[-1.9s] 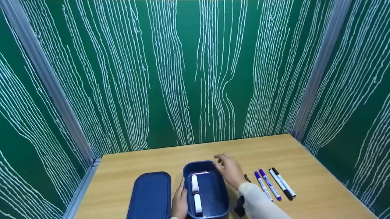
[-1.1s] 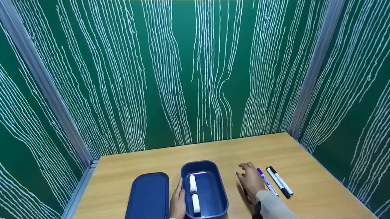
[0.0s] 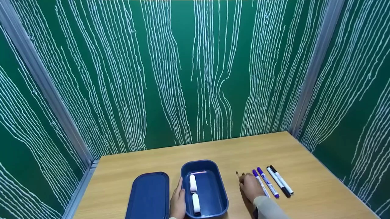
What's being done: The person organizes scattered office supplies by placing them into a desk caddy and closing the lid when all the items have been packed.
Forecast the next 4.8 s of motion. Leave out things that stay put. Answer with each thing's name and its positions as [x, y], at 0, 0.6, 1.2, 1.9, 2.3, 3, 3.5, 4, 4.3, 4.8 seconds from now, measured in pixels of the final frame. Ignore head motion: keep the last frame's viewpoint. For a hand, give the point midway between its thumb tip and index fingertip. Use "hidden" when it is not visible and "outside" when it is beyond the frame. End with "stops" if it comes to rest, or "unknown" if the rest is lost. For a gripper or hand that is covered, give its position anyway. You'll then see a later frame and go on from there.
right hand: [247, 183] [248, 182] [248, 182] [247, 182] [248, 183] [250, 183] [249, 181] [250, 179] [247, 175] [247, 170]

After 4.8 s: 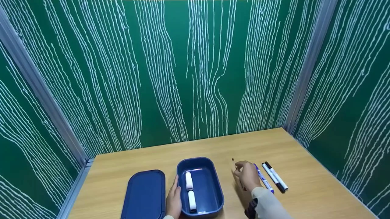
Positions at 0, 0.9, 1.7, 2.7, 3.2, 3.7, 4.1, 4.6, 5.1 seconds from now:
thin clear ballpoint pen: [238, 175] [231, 173] [219, 173] [205, 175] [201, 177] [200, 181] [199, 184] [200, 189] [200, 192]
right hand: [242, 166] [236, 165] [224, 165] [210, 167] [206, 169] [205, 172] [206, 177] [206, 180] [207, 184]

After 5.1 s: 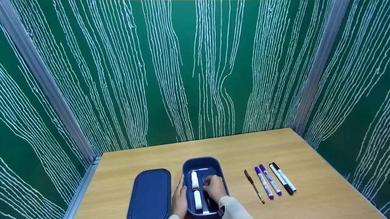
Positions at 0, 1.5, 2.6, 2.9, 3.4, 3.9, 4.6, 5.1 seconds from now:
right hand: [212, 184] [210, 175] [257, 167] [259, 171] [257, 179] stops

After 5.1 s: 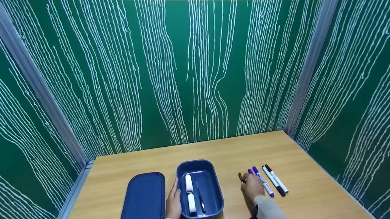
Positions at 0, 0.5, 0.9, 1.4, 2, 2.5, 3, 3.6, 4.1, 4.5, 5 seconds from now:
black-capped ballpoint pen: [246, 188] [247, 189] [247, 189] [246, 187] [242, 183] [242, 181] [241, 179] [239, 178] [235, 179] [230, 179] [223, 180]
right hand: [250, 181] [251, 182] [250, 181] [249, 179] [244, 174] [245, 172] [245, 169] [243, 168] [238, 169] [233, 170] [227, 170]

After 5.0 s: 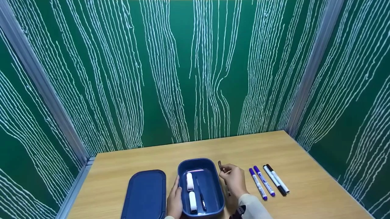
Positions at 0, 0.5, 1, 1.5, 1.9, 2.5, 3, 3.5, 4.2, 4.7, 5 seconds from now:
black-capped ballpoint pen: [224, 178] [220, 179] [216, 181] [209, 185] [204, 190] [201, 193] [202, 194] stops
right hand: [228, 168] [224, 171] [220, 172] [213, 175] [210, 179] [207, 185] stops

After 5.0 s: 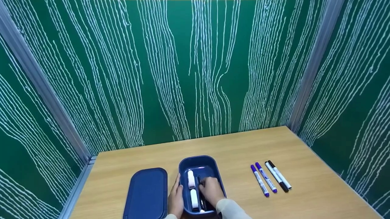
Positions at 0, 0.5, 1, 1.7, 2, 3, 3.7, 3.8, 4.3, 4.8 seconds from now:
right hand: [208, 184] [207, 177] [227, 163] [262, 168] [264, 171] [264, 176] stops

